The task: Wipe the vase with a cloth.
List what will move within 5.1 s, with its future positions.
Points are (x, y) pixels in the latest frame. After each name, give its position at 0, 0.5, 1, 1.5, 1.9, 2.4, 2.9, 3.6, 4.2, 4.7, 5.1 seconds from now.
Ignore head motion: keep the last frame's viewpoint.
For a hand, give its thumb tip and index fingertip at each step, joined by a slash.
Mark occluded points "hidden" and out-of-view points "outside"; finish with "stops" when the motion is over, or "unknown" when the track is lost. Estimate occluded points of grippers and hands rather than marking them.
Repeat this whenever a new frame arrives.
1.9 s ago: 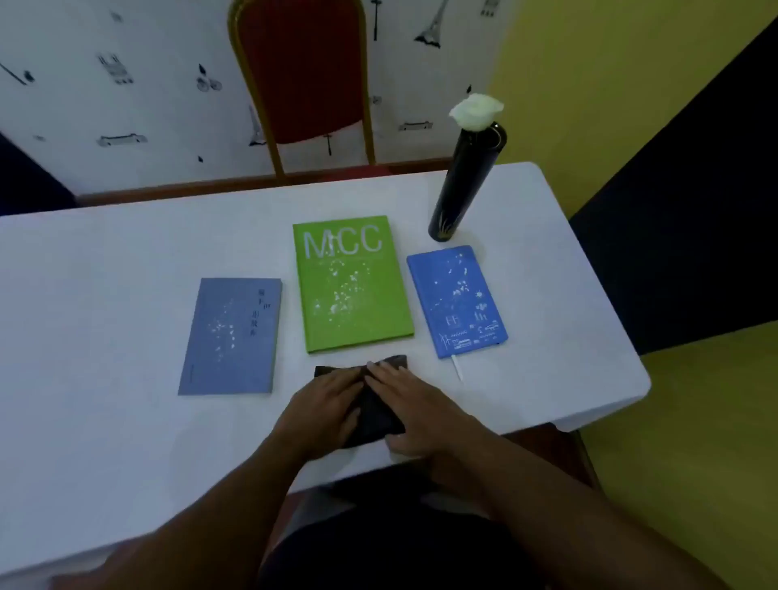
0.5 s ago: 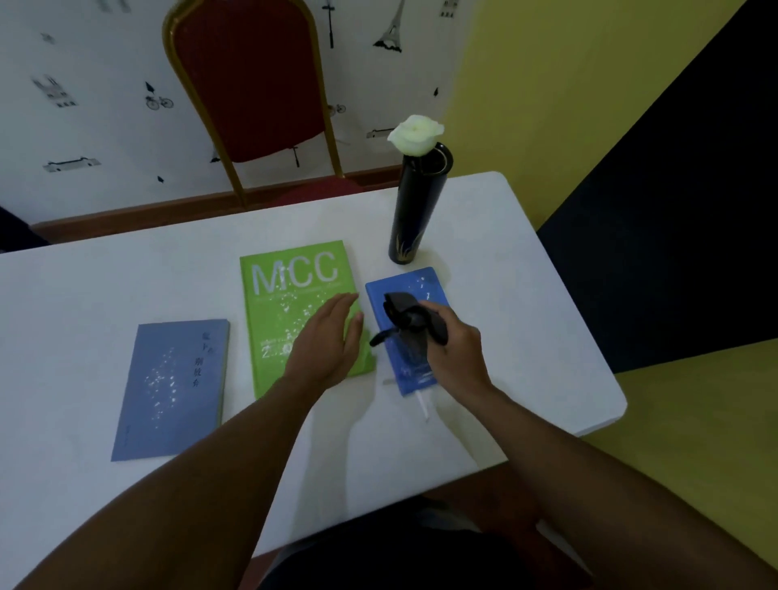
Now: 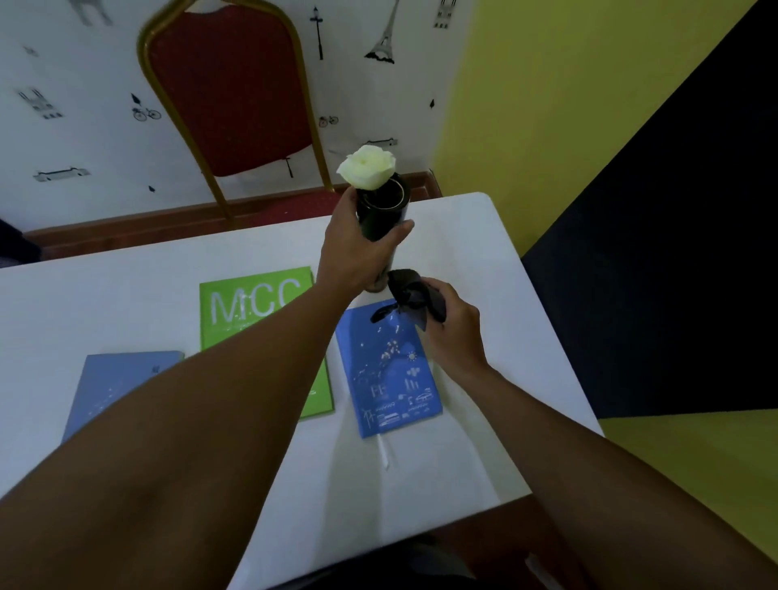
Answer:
dark gray cloth: (412, 297) (438, 239) (370, 363) (378, 337) (418, 237) (391, 343) (427, 254) (469, 249) (450, 323) (433, 337) (478, 251)
black vase with white rose: (379, 231) (371, 255) (357, 272) (373, 257) (397, 288) (393, 282) (403, 296) (424, 296) (431, 302) (431, 283) (435, 292)
left hand: (409, 223)/(370, 189) (397, 213)/(365, 185) (354, 197)/(353, 200) (369, 178)/(377, 184) (386, 194)/(413, 209) (386, 182)/(422, 207) (416, 190)/(431, 211) (453, 218)/(452, 226) (445, 203)/(443, 230) (455, 194)/(446, 213) (445, 191)/(469, 217)
right hand: (423, 308)/(424, 282) (451, 240)/(452, 221) (382, 383)/(381, 336) (394, 353)/(383, 311) (422, 271)/(427, 206) (403, 360)/(403, 315) (437, 291)/(444, 223) (461, 274)/(474, 224) (448, 355)/(466, 283) (438, 366)/(442, 307) (482, 285)/(499, 214)

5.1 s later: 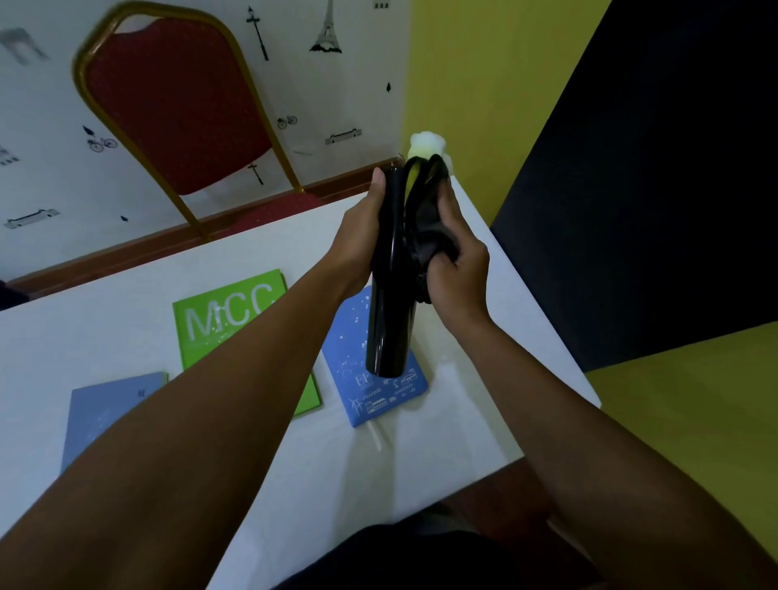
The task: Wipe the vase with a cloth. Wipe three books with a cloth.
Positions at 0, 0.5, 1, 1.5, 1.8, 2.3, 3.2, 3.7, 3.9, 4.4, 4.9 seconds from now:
dark gray cloth: (425, 225) (414, 240) (398, 347) (427, 240) (422, 307) (465, 330) (514, 329) (507, 324) (493, 319) (380, 315) (363, 346)
black vase with white rose: (396, 273) (393, 277) (396, 253) (414, 257) (422, 264) (456, 241) (510, 212) stops
left hand: (384, 171)/(416, 193) (393, 165)/(429, 193) (409, 180)/(402, 194) (409, 162)/(417, 179) (445, 171)/(448, 195) (472, 180)/(464, 185) (529, 202)/(512, 168) (515, 225)/(499, 184) (451, 265)/(439, 232) (369, 433)/(328, 379) (362, 420)/(333, 381)
right hand: (436, 258)/(441, 185) (424, 271)/(423, 210) (404, 350)/(406, 314) (436, 271)/(440, 208) (418, 314)/(430, 276) (472, 344)/(470, 308) (499, 353)/(502, 309) (511, 350)/(504, 304) (501, 347)/(493, 295) (401, 332)/(387, 289) (361, 371)/(336, 332)

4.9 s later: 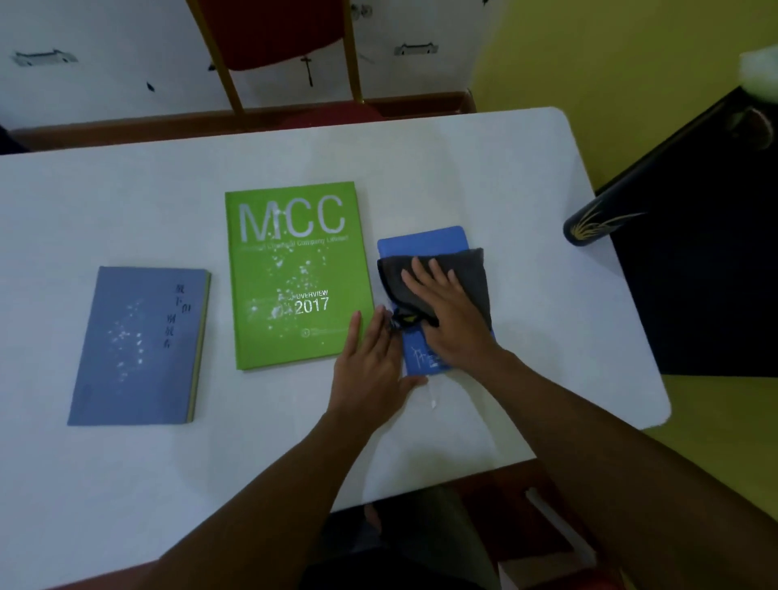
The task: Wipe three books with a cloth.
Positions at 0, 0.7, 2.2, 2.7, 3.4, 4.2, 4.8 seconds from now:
dark gray cloth: (435, 292) (469, 279) (439, 350) (450, 358) (340, 196) (316, 343) (288, 266)
left hand: (426, 372)/(394, 323) (424, 373)/(390, 322) (409, 373)/(396, 317) (402, 388)/(411, 346) (280, 370)/(227, 318) (261, 371)/(229, 324) (264, 363)/(232, 333)
right hand: (426, 319)/(408, 270) (487, 309)/(456, 266) (436, 379)/(426, 335) (437, 396)/(435, 339) (343, 197)/(341, 181) (329, 380)/(291, 359) (282, 297)/(248, 252)

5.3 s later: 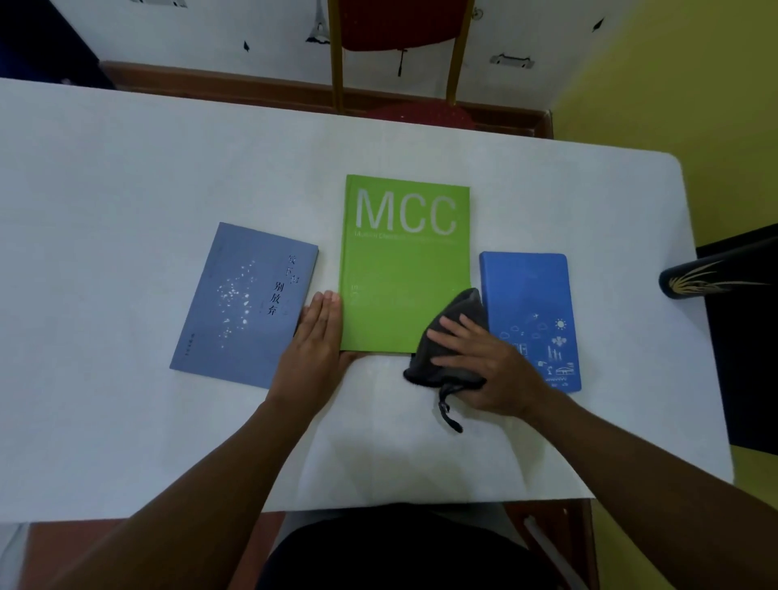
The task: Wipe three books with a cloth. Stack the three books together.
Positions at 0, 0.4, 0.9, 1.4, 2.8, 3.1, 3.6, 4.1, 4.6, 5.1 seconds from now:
dark gray cloth: (449, 348) (444, 260) (427, 323) (403, 219) (266, 269) (279, 390) (267, 267) (275, 432) (386, 413) (387, 424)
left hand: (370, 349)/(330, 313) (366, 354)/(332, 316) (365, 349)/(333, 298) (365, 350)/(332, 299) (200, 375)/(182, 328) (201, 375)/(182, 327) (201, 373)/(181, 325) (211, 373)/(205, 327) (345, 401)/(368, 378) (367, 461)/(365, 408)
right hand: (449, 383)/(436, 359) (452, 274)/(445, 242) (436, 348)/(409, 304) (390, 239)/(385, 189) (271, 308)/(227, 257) (307, 424)/(252, 399) (284, 303)/(246, 253) (298, 443)/(275, 402) (407, 425)/(382, 393) (400, 452)/(398, 401)

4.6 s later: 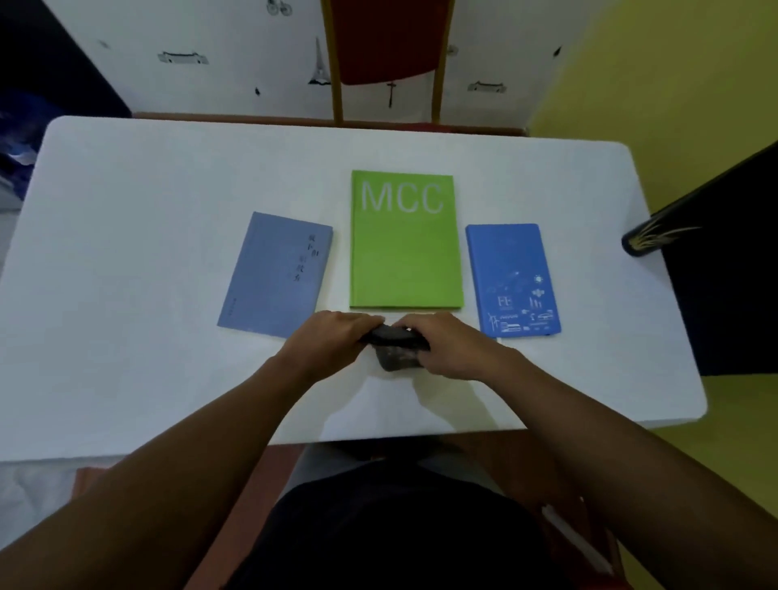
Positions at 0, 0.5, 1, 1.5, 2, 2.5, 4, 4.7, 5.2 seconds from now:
dark gray cloth: (395, 344) (397, 362) (413, 365) (403, 360) stops
bright blue notebook: (512, 279) (512, 279) (512, 279) (512, 279) (516, 270) (429, 241) (399, 239) stops
gray-blue paperback book: (277, 275) (277, 275) (277, 275) (277, 275) (277, 275) (277, 275) (277, 275) (281, 272) (301, 238)
left hand: (361, 335)/(378, 315) (382, 386)/(378, 348) (414, 353)/(410, 322) (490, 321)/(487, 278) (502, 290)/(495, 257) (405, 257)/(397, 220) (362, 262)/(354, 234) (277, 287)/(250, 268) (262, 222)/(255, 220)
right hand: (412, 351)/(391, 330) (410, 383)/(405, 345) (443, 351)/(433, 315) (527, 301)/(545, 270) (543, 280)/(552, 270) (456, 251)/(468, 240) (421, 259)/(423, 238) (286, 319)/(300, 276) (331, 259)/(341, 232)

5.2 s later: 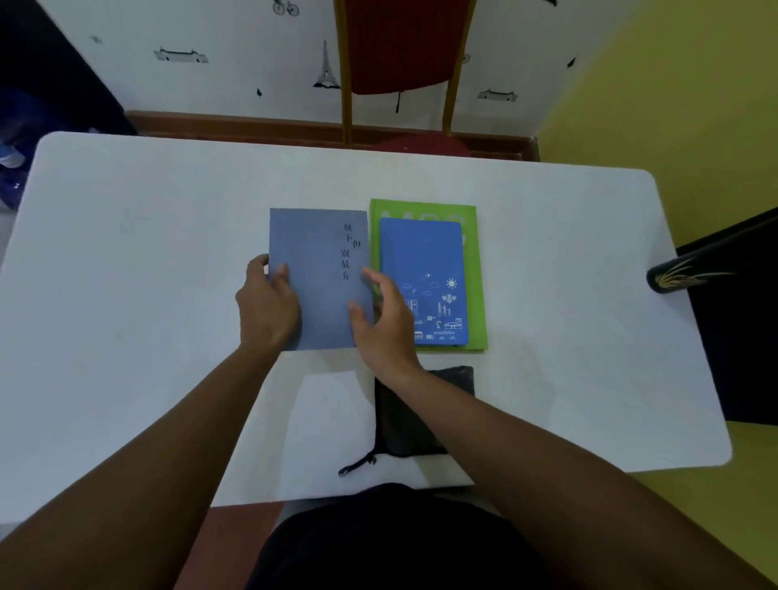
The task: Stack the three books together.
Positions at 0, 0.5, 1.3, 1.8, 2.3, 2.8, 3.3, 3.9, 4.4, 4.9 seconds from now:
bright blue notebook: (423, 281) hidden hidden hidden hidden (461, 211) (459, 233) (468, 206) hidden hidden
green MCC book: (427, 274) (427, 274) (427, 274) (425, 276) (434, 268) (464, 209) (462, 221) (465, 216) (559, 278) (602, 300)
gray-blue paperback book: (321, 279) (425, 281) (422, 282) (424, 282) (438, 281) (451, 255) (452, 268) (460, 259) (563, 296) (608, 311)
left hand: (280, 263)/(270, 258) (401, 284)/(386, 266) (399, 278)/(371, 268) (419, 263)/(378, 275) (438, 264)/(391, 249) (428, 262)/(412, 203) (416, 281)/(401, 235) (435, 275)/(406, 237) (550, 304)/(529, 289) (599, 310)/(554, 304)
right hand: (355, 305)/(365, 274) (441, 307)/(452, 283) (446, 290)/(487, 270) (440, 284)/(470, 282) (453, 278)/(476, 275) (463, 271)/(510, 229) (460, 282)/(507, 241) (476, 281)/(511, 244) (583, 309)/(596, 292) (632, 320)/(637, 308)

